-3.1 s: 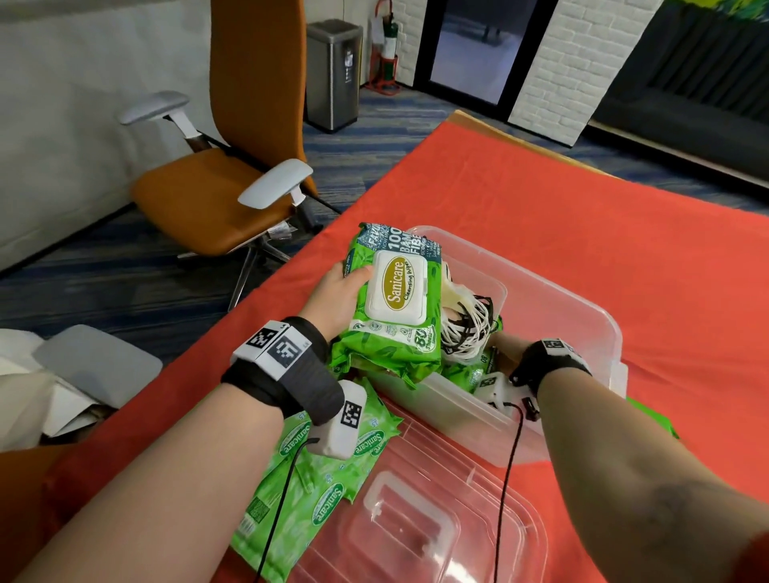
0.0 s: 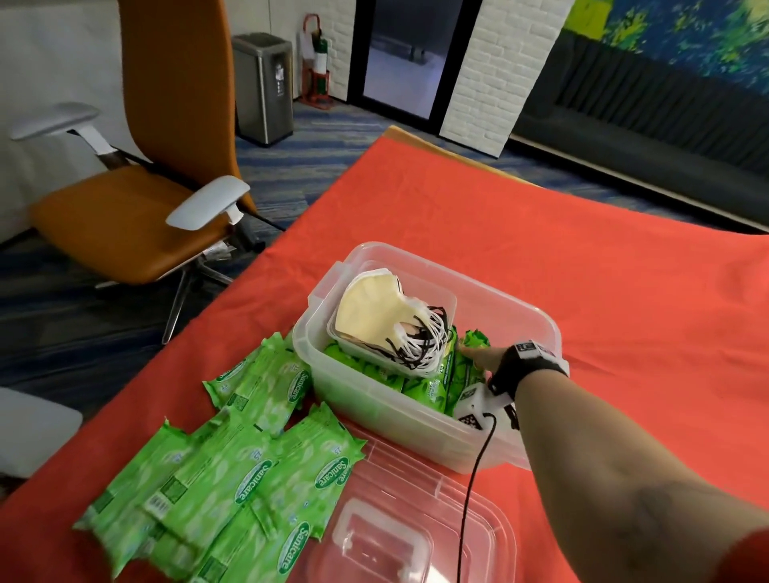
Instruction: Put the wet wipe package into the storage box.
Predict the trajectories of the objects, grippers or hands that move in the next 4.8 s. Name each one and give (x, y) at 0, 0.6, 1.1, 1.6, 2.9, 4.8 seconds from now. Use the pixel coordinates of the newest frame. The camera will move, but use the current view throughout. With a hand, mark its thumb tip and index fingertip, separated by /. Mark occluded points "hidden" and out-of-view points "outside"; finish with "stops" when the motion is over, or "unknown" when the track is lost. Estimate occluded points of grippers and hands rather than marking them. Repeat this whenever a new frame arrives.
large green wet wipe pack: (592, 420) (592, 420) (592, 420) (574, 419) (612, 438) hidden

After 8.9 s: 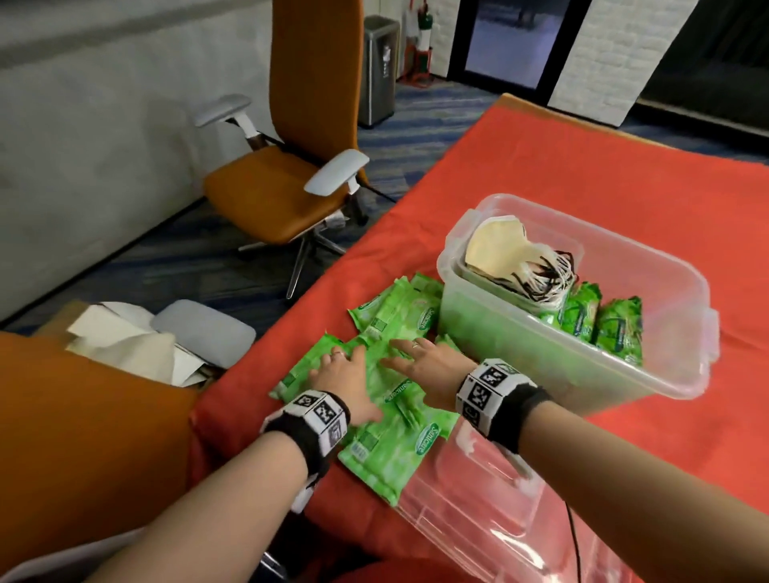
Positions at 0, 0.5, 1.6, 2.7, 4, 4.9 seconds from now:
stack of small green wipe packs: (390, 415) (398, 384) (366, 347) (359, 347) (357, 340) (360, 350)
left hand: (382, 416)/(361, 344) (385, 326)/(396, 304) (332, 330)/(353, 316) (349, 341)/(348, 304) (349, 333)/(277, 302) (338, 336)/(292, 299)
right hand: (424, 389)/(380, 353) (399, 381)/(392, 332) (430, 377)/(424, 322) (407, 446)/(407, 374) (422, 389)/(461, 361) (430, 380)/(444, 372)

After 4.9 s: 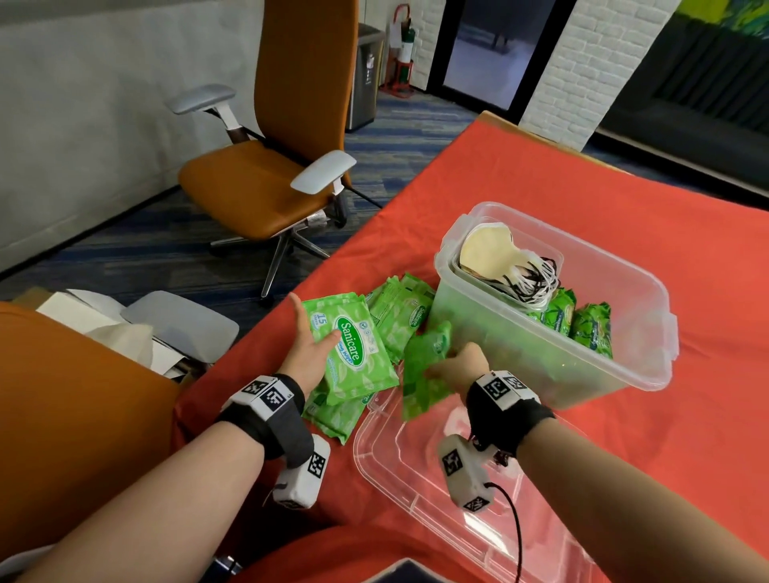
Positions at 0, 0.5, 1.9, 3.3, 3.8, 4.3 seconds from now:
stack of small green wipe packs: (350, 346) (387, 345) (499, 406) (513, 436) (481, 427) hidden
left hand: (338, 329)/(292, 291) (354, 296)/(373, 302) (478, 436)/(447, 351) (474, 390)/(478, 413) (465, 382)/(461, 384) unknown
right hand: (424, 374)/(438, 367) (435, 352)/(413, 344) (533, 437)/(521, 382) (506, 474)/(531, 431) (487, 450)/(495, 385) unknown

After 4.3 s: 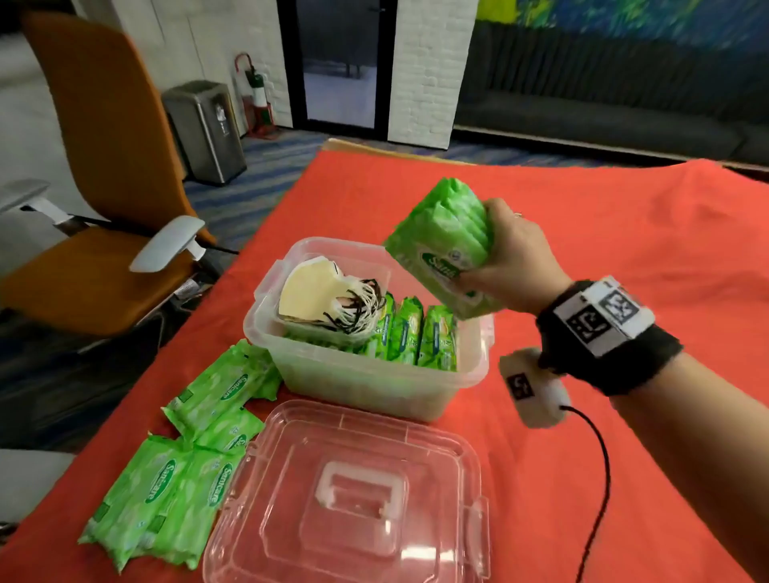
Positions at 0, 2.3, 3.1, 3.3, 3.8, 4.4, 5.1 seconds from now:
stack of small green wipe packs: (166, 499) (166, 499) (132, 499) (119, 511) (80, 514) (115, 514) (90, 513)

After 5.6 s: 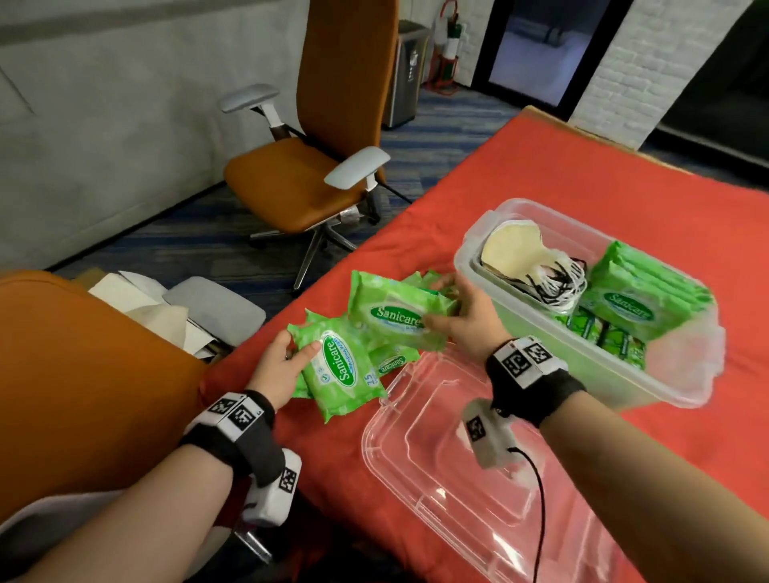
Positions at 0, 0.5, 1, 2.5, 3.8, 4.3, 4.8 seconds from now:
stack of small green wipe packs: (338, 364) (459, 433) (497, 443) (517, 441) (488, 431) (484, 432) hidden
left hand: (318, 342)/(319, 331) (468, 379)/(451, 381) (499, 478)/(481, 408) (512, 461)/(542, 381) (508, 469)/(490, 395) (493, 464)/(488, 403) unknown
right hand: (423, 320)/(428, 295) (479, 410)/(479, 391) (517, 415)/(527, 414) (533, 472)/(560, 392) (520, 462)/(516, 391) (526, 462)/(522, 425) unknown

